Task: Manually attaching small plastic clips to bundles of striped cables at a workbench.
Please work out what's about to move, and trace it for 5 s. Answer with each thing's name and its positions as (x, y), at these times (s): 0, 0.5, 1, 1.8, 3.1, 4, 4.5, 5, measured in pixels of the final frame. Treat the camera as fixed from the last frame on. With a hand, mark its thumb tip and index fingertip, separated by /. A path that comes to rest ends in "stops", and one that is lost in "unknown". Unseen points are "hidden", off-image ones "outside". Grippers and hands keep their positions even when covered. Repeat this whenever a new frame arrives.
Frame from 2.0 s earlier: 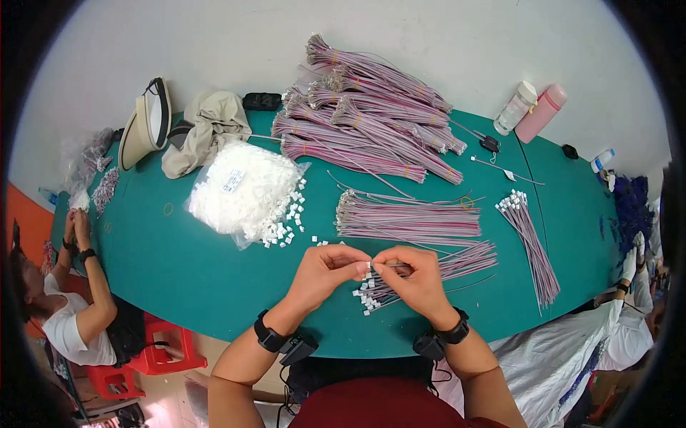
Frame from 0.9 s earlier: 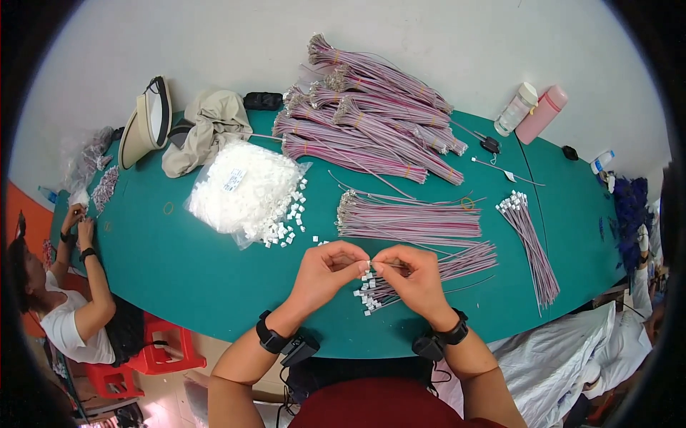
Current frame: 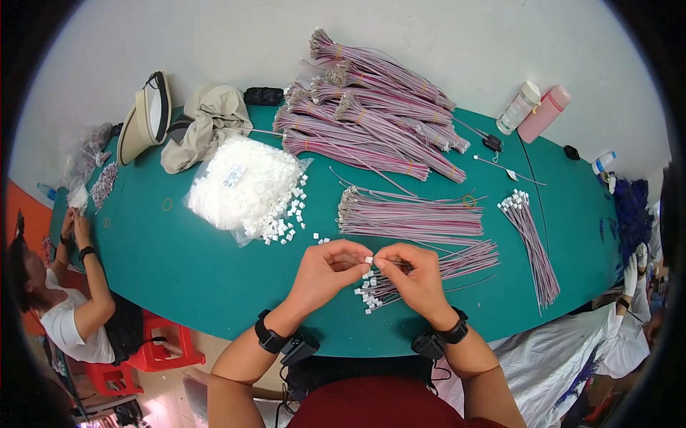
pink and grey striped cable: hidden hidden (409, 239) (408, 254) (415, 263) (407, 268) (417, 259) (411, 264)
left hand: (366, 266)/(367, 254) (366, 265)/(365, 260) (361, 263)/(359, 259) (351, 243)/(359, 236) (365, 262)/(369, 257) (367, 267)/(362, 267) (330, 247)/(329, 239) (354, 261)/(353, 253)
right hand: (378, 263)/(378, 258) (380, 265)/(383, 261) (409, 242)/(411, 236) (418, 255)/(419, 250) (385, 263)/(385, 257) (378, 268)/(379, 263) (393, 254)/(394, 250) (383, 261)/(385, 255)

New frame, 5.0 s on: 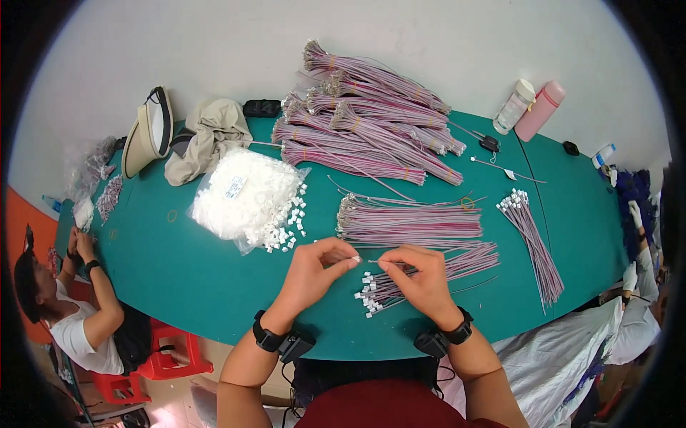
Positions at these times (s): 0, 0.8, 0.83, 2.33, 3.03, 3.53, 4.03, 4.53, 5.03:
pink and grey striped cable: (411, 267) (404, 276) stops
small white plastic clip: (356, 259) (364, 267) (365, 267) (368, 273) stops
left hand: (354, 266)/(353, 259) (361, 271)/(363, 261) (362, 271)/(363, 262) (364, 273)/(365, 267) stops

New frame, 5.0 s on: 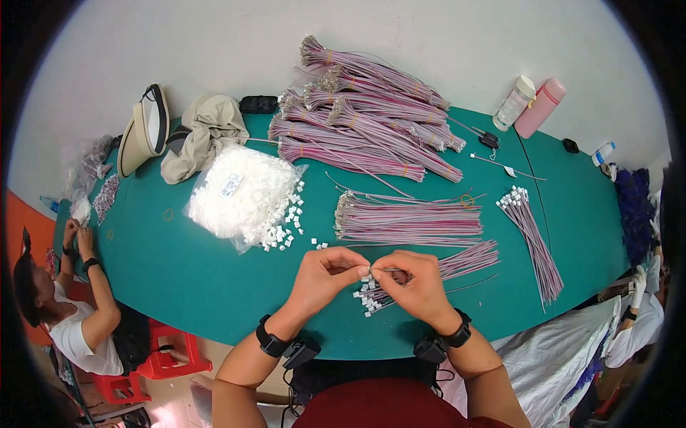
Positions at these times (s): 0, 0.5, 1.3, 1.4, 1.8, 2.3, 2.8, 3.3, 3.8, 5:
left hand: (365, 272)/(366, 264) (366, 272)/(368, 265) (359, 260)/(368, 257) (360, 262)/(367, 257) (364, 269)/(366, 262) (367, 274)/(368, 267) (367, 271)/(368, 266) (362, 266)/(366, 261) (365, 275)/(366, 268) (340, 257)/(342, 247)
right hand: (377, 272)/(379, 268) (378, 273)/(379, 270) (379, 268)/(377, 263) (378, 269)/(377, 263) (377, 271)/(377, 266) (379, 273)/(379, 270) (378, 272)/(379, 267) (383, 270)/(381, 268) (385, 270)/(383, 264) (391, 254)/(394, 246)

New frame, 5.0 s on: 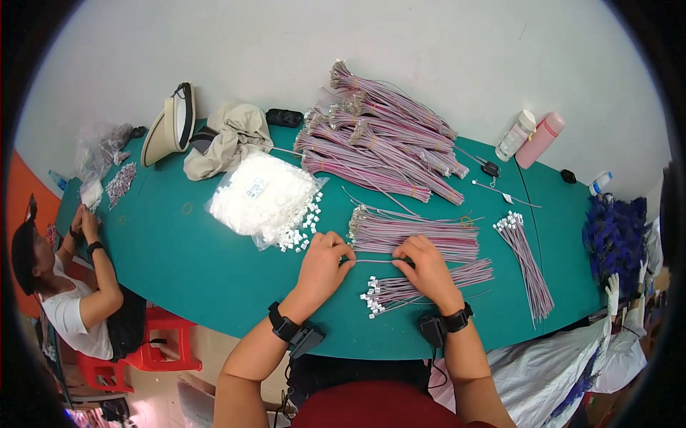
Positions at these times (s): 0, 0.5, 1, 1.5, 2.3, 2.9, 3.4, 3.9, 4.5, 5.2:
pink and grey striped cable: (397, 261) (408, 270) (413, 271) (402, 276) (410, 273) (408, 274) (407, 276) (407, 278) (407, 278) (405, 284)
left hand: (349, 265)/(352, 256) (370, 270)/(371, 264) (349, 253)/(349, 246) (335, 255)/(335, 248) (366, 268)/(369, 258) (367, 271)/(369, 260) (367, 268)/(370, 261) (368, 271)/(370, 265) stops
right hand: (396, 265)/(399, 257) (381, 273)/(382, 266) (386, 268)/(387, 266) (379, 274)/(380, 271) stops

